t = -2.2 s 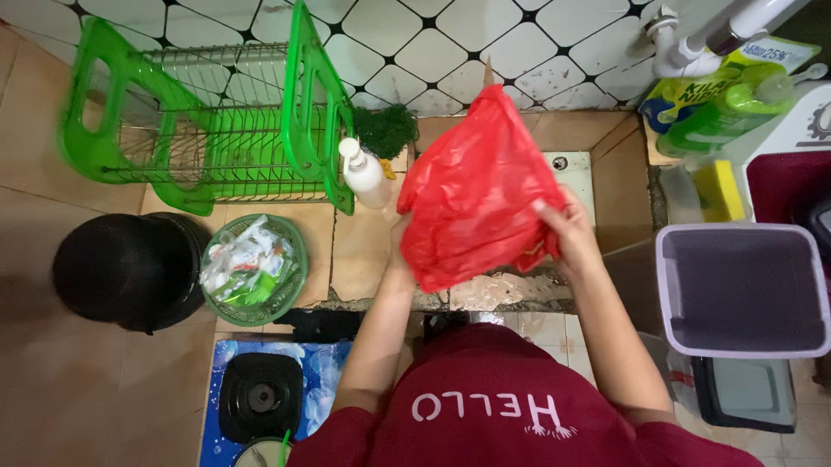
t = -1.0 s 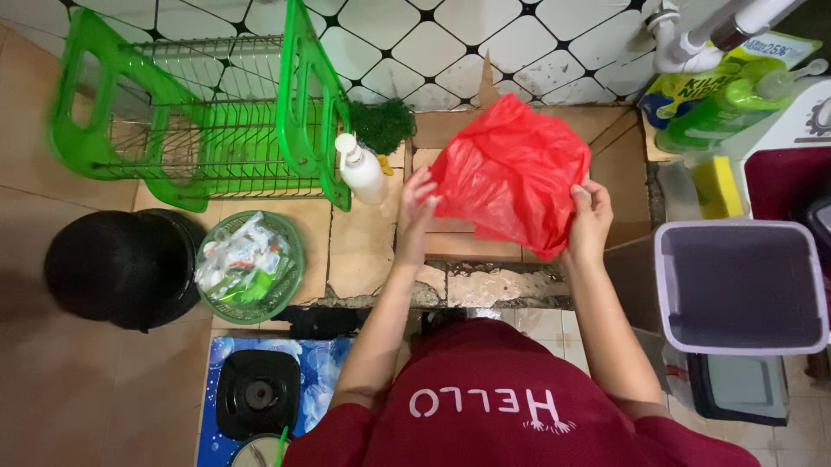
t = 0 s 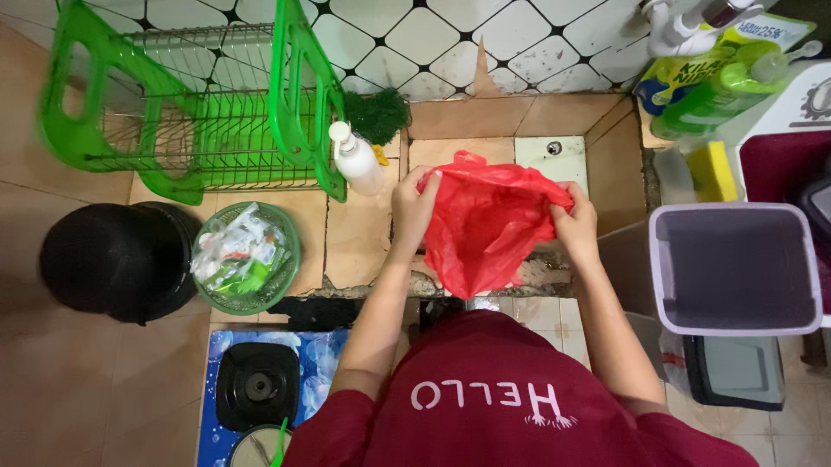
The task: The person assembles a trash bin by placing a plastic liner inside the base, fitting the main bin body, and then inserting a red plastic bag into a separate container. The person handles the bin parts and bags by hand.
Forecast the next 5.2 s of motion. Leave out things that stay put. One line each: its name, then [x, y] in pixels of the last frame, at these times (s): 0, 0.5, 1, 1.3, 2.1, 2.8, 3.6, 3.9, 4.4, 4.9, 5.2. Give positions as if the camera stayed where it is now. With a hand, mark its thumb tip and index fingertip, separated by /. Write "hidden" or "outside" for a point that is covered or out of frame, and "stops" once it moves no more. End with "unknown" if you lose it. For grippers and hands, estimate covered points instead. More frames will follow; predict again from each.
red plastic bag: [488, 221] [507, 224] [480, 205] [490, 209] [498, 174] [519, 167] [543, 196] [609, 206] [733, 241] [755, 246] [794, 238]
left hand: [438, 173]/[437, 175] [461, 230]/[465, 208] [429, 192]/[451, 180] [417, 184]/[448, 179] [423, 194]/[418, 174] [433, 210]/[432, 181] [463, 189]/[485, 170] [487, 196]/[514, 200] [610, 232]/[624, 234] [636, 223]/[641, 215] [662, 236]/[653, 211]
right hand: [554, 204]/[552, 191] [537, 207]/[551, 173] [529, 243]/[520, 238] [542, 214]/[539, 206] [554, 191]/[561, 169] [614, 195]/[622, 200] [647, 187]/[655, 173] [759, 203]/[761, 180] outside outside outside

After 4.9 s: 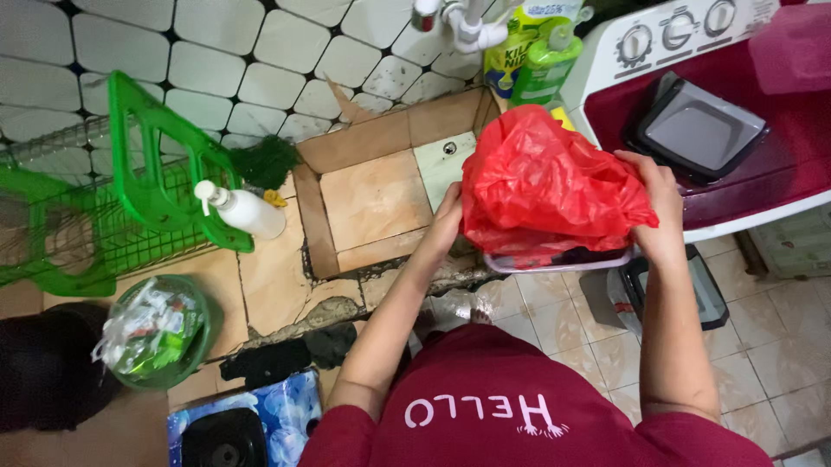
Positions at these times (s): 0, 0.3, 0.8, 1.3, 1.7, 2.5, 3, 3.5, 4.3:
red plastic bag: [552, 184] [586, 169] [588, 194] [583, 183] [499, 172] [565, 165] [583, 182] [586, 183] [575, 197]
lavender plastic trash bin: [556, 253] [556, 253] [556, 253] [564, 276] [505, 262] [574, 250] [586, 260] [583, 261] [572, 261]
left hand: [466, 193]/[476, 184] [489, 198]/[482, 179] [521, 243]/[510, 212] [499, 226]/[475, 187] [423, 229]/[414, 206] [488, 239]/[467, 209] [500, 236]/[495, 217] [519, 269]/[511, 229] [535, 283]/[514, 241]
right hand: [611, 183]/[621, 151] [657, 173]/[658, 156] [658, 199]/[657, 187] [653, 200]/[631, 190] [572, 189]/[558, 169] [639, 179]/[621, 165] [668, 213]/[682, 185] [634, 266]/[661, 223] [574, 229]/[579, 223]

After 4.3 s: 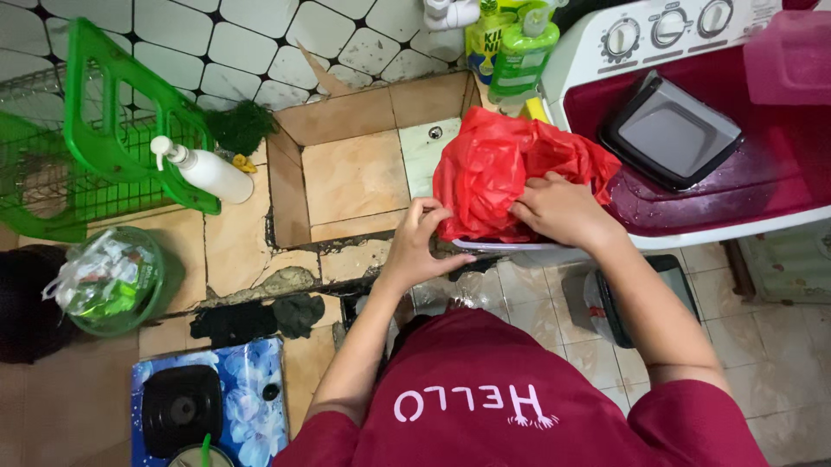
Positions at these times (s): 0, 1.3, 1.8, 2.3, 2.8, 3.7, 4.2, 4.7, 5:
red plastic bag: [515, 175] [530, 188] [533, 181] [532, 188] [527, 194] [526, 199] [523, 196] [519, 185] [517, 180]
left hand: [469, 258]/[449, 215] [503, 219]/[497, 219] [477, 267]/[483, 221] [455, 243]/[448, 231] [460, 251]/[475, 251] [487, 246]/[477, 248] [454, 205]/[433, 182] [455, 146]/[449, 141] [458, 139]/[454, 137]
right hand: [515, 208]/[524, 204] [622, 226]/[621, 222] [621, 232]/[616, 207] [616, 242]/[624, 225] [586, 236]/[592, 226] [586, 227]/[590, 213] [601, 163]/[604, 141] [591, 136]/[590, 139] [591, 127]/[591, 131]

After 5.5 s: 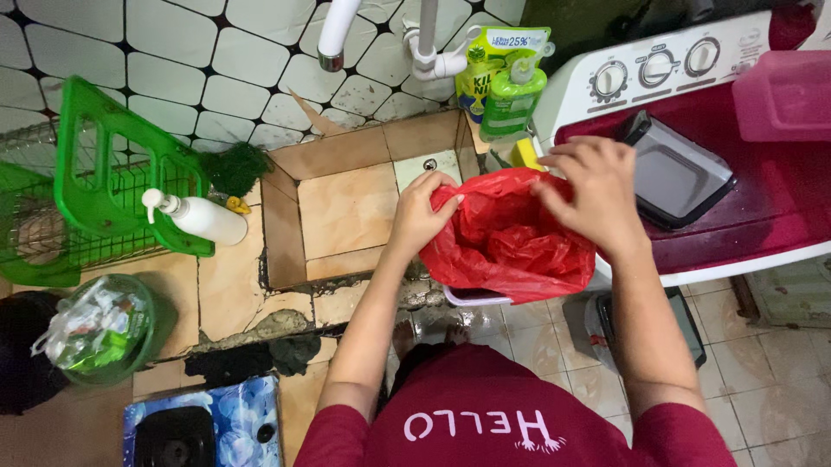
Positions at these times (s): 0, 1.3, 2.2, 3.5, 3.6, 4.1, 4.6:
red plastic bag: [509, 236] [507, 242] [525, 230] [527, 233] [526, 232] [527, 231] [537, 238]
lavender plastic trash bin: [500, 259] [496, 247] [522, 244] [524, 242] [523, 240] [526, 239] [533, 243]
left hand: [458, 198]/[449, 188] [434, 260]/[422, 230] [471, 302]/[464, 253] [465, 299]/[458, 298] [476, 312]/[453, 301] [534, 305]/[520, 281] [516, 334]/[511, 290]
right hand: [541, 189]/[544, 170] [494, 162]/[520, 173] [585, 220]/[601, 220] [533, 298]/[534, 303] [539, 301]/[548, 300] [611, 235]/[587, 222] [647, 225]/[612, 213]

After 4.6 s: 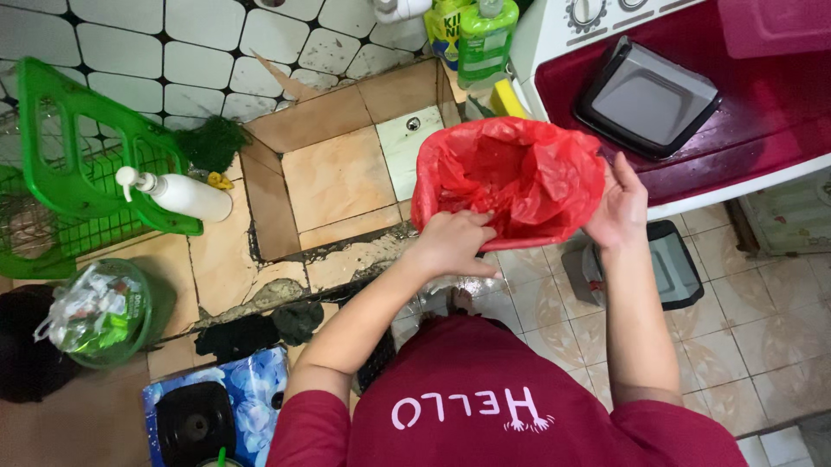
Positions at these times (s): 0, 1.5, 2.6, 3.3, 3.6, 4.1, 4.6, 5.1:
red plastic bag: [509, 182] [494, 176] [480, 182] [472, 173] [466, 180] [490, 179] [488, 173] [497, 171]
lavender plastic trash bin: [506, 188] [494, 182] [476, 182] [480, 181] [476, 189] [484, 183] [489, 179] [496, 177]
left hand: [493, 279]/[487, 237] [465, 245]/[467, 228] [412, 199]/[410, 147] [422, 192]/[415, 147] [412, 193]/[416, 144] [417, 190]/[407, 126] [419, 192]/[402, 138] [480, 250]/[467, 207]
right hand: [619, 156]/[583, 148] [559, 173]/[556, 166] [470, 220]/[468, 210] [487, 158]/[483, 142] [491, 149]/[480, 137] [472, 227]/[444, 210] [468, 220]/[444, 212] [529, 244]/[523, 220]

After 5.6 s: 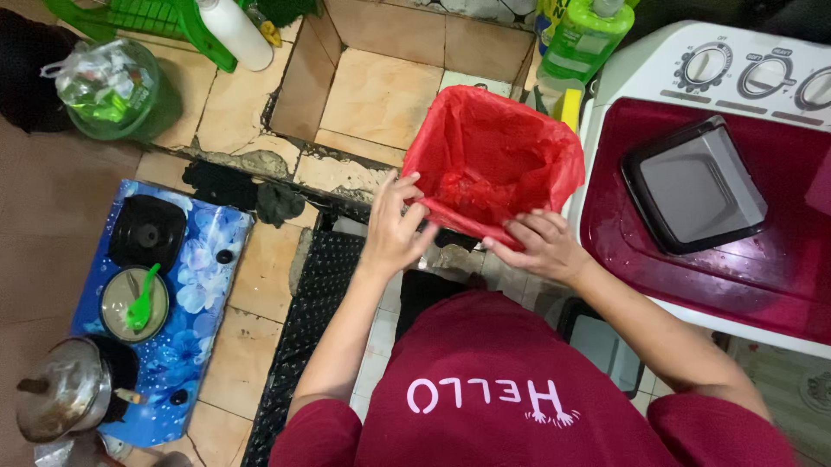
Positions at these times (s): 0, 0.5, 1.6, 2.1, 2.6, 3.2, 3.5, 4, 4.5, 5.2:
red plastic bag: [493, 165] [494, 166] [483, 168] [503, 161] [496, 164] [488, 166] [476, 168] stops
lavender plastic trash bin: [492, 170] [494, 174] [482, 170] [494, 165] [484, 167] stops
left hand: [434, 219]/[422, 213] [542, 239]/[527, 172] [425, 142]/[395, 101] [426, 163]/[417, 121] [412, 129]/[410, 118] [417, 144]/[406, 110] [423, 110]/[404, 93] [424, 122]/[417, 78] [501, 212]/[493, 173] [489, 261]/[488, 240]
right hand: [500, 246]/[484, 242] [613, 155]/[591, 150] [480, 180]/[476, 175] [480, 212]/[471, 202] [462, 205]/[439, 198] [444, 198]/[442, 192] [449, 95]/[461, 93] [453, 110]/[435, 84] [534, 128]/[557, 118] [529, 251]/[518, 225]

